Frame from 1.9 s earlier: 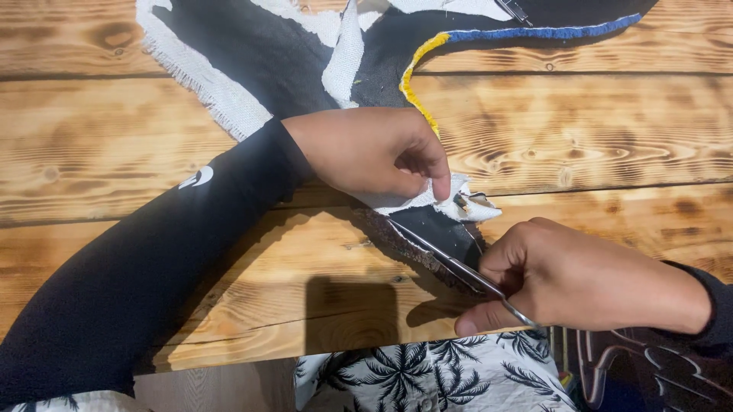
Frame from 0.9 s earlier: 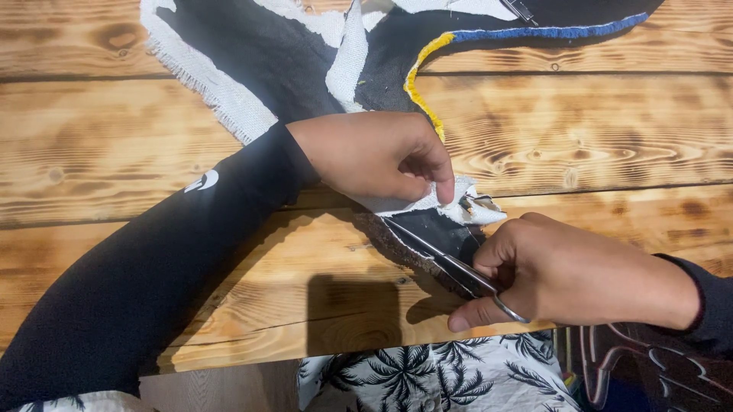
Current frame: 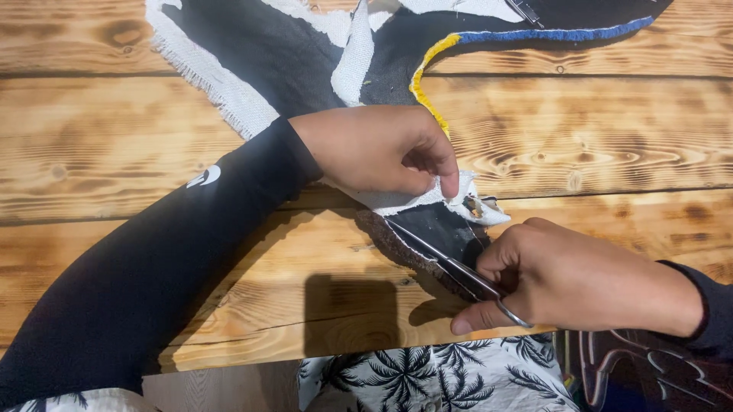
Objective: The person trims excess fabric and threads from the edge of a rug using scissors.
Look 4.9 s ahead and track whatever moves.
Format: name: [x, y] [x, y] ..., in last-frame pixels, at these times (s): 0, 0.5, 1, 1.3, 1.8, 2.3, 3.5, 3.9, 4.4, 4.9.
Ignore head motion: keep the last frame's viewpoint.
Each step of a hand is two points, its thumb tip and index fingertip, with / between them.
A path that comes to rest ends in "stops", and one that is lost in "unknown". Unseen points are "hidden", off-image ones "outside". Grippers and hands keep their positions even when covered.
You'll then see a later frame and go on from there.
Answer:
black-backed rug with white fabric edging: [380, 96] [379, 96] [380, 94] [379, 93] [380, 92] [380, 93] [393, 101] stops
left hand: [430, 190]/[447, 193] [430, 188]/[450, 192] [431, 188]/[451, 192] [430, 187]/[450, 191] [431, 187]/[448, 191] [430, 187]/[451, 190] [389, 194]/[381, 188] [393, 192]/[388, 185] [397, 191]/[392, 186] [398, 187]/[393, 183]
right hand: [456, 333]/[523, 320] [450, 326]/[497, 315] [441, 325]/[496, 312] [443, 322]/[487, 301] [448, 328]/[496, 308] [447, 314]/[490, 298] [450, 319]/[522, 299] [448, 317]/[502, 303] [461, 322]/[537, 294] [451, 311]/[526, 292]

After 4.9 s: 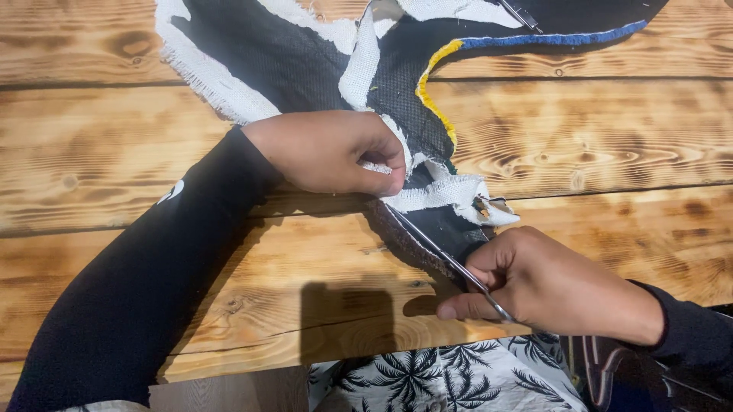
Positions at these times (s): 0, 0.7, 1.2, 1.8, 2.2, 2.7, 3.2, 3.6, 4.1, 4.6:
left hand: [393, 193]/[388, 189] [398, 193]/[395, 192] [398, 193]/[395, 193] [397, 195]/[391, 191] [401, 196]/[397, 194] [401, 198]/[398, 194] [398, 198]/[395, 196] [403, 194]/[398, 191] [403, 192]/[400, 187] [407, 191]/[404, 186]
right hand: [447, 314]/[520, 294] [439, 310]/[516, 295] [439, 317]/[515, 303] [431, 313]/[494, 307] [441, 321]/[518, 301] [442, 312]/[520, 294] [453, 310]/[505, 299] [462, 315]/[527, 298] [444, 301]/[502, 281] [442, 308]/[497, 290]

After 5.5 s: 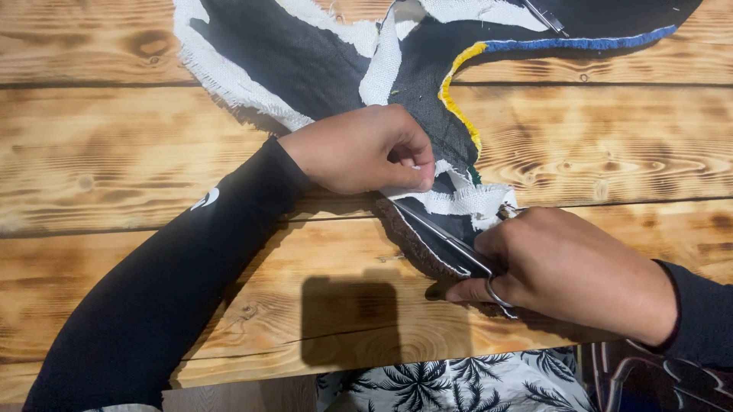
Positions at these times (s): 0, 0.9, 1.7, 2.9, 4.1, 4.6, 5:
metal scissors: [457, 245] [456, 243] [463, 253] [469, 248] [471, 262] [459, 255] [456, 255]
left hand: [426, 186]/[422, 182] [431, 184]/[425, 179] [429, 181]/[422, 180] [429, 177]/[423, 175] [396, 196]/[393, 171] [403, 192]/[396, 177] [405, 194]/[401, 182]
right hand: [450, 304]/[505, 282] [445, 299]/[500, 278] [461, 316]/[522, 294] [464, 305]/[521, 293] [483, 320]/[532, 306] [489, 303]/[492, 291] [476, 298]/[497, 293]

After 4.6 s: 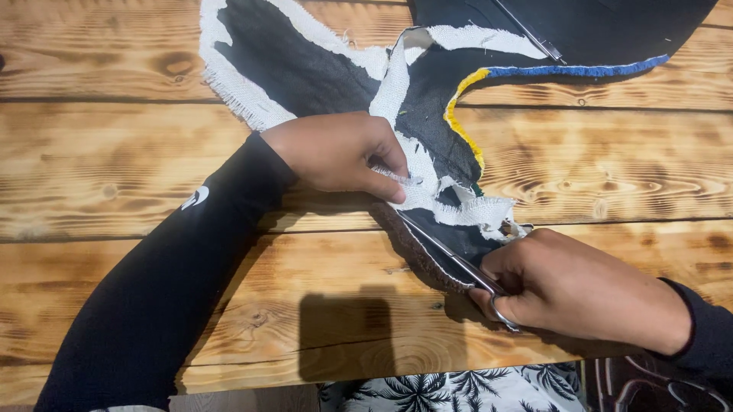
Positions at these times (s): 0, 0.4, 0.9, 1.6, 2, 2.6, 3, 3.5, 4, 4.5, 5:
left hand: [401, 200]/[396, 187] [403, 202]/[400, 192] [404, 203]/[404, 192] [407, 203]/[406, 193] [410, 202]/[407, 193] [412, 200]/[409, 192] [410, 202]/[409, 192] [410, 201]/[408, 192] [385, 203]/[388, 192] [393, 196]/[390, 188] [399, 194]/[394, 185]
right hand: [489, 308]/[493, 297] [475, 304]/[497, 299] [459, 308]/[492, 296] [458, 321]/[516, 308] [451, 310]/[502, 295] [451, 309]/[510, 293] [448, 301]/[497, 285] [464, 315]/[510, 291] [478, 316]/[501, 300] [469, 319]/[520, 309] [467, 307]/[483, 291]

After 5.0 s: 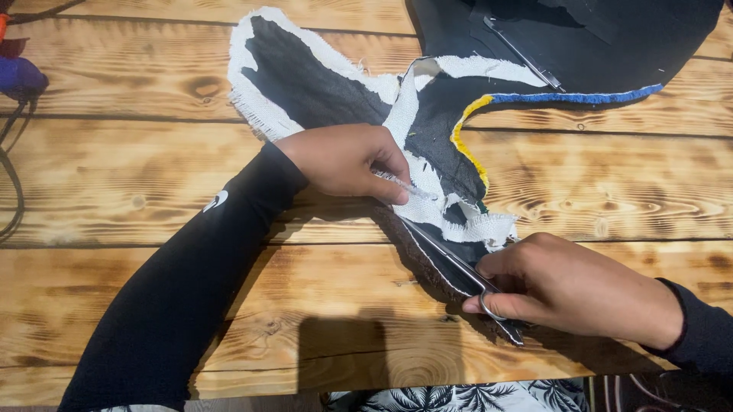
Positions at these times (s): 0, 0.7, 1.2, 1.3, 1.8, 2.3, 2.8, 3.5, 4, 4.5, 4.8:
metal scissors: [460, 264] [460, 261] [461, 257] [461, 257] [458, 259] [457, 263] [451, 260] stops
right hand: [472, 313]/[488, 298] [469, 310]/[509, 295] [475, 302]/[499, 292] [478, 300]/[503, 290] [472, 305]/[496, 295] [467, 309]/[518, 298] [457, 306]/[510, 289] [458, 303]/[510, 295] [462, 304]/[510, 290] [452, 301]/[506, 294] [456, 303]/[511, 291]

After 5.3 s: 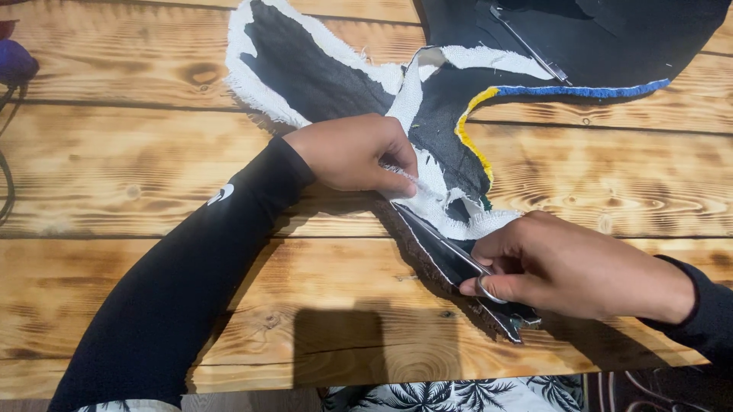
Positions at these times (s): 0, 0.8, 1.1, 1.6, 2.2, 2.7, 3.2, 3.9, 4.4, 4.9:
metal scissors: [456, 251] [455, 252] [454, 245] [452, 243] [451, 242] [449, 244] [449, 239] stops
left hand: [413, 193]/[405, 184] [416, 194]/[418, 183] [418, 193]/[418, 182] [421, 193]/[420, 182] [422, 190]/[422, 180] [424, 190]/[423, 178] [426, 188]/[425, 178] [379, 197]/[388, 170] [390, 178]/[385, 169] [391, 177]/[385, 169]
right hand: [478, 296]/[498, 291] [458, 297]/[521, 283] [475, 292]/[498, 286] [473, 292]/[504, 282] [463, 292]/[505, 276] [461, 293]/[511, 280] [457, 289]/[508, 278] [454, 290]/[499, 271] [449, 291]/[500, 273] [468, 284]/[476, 274]

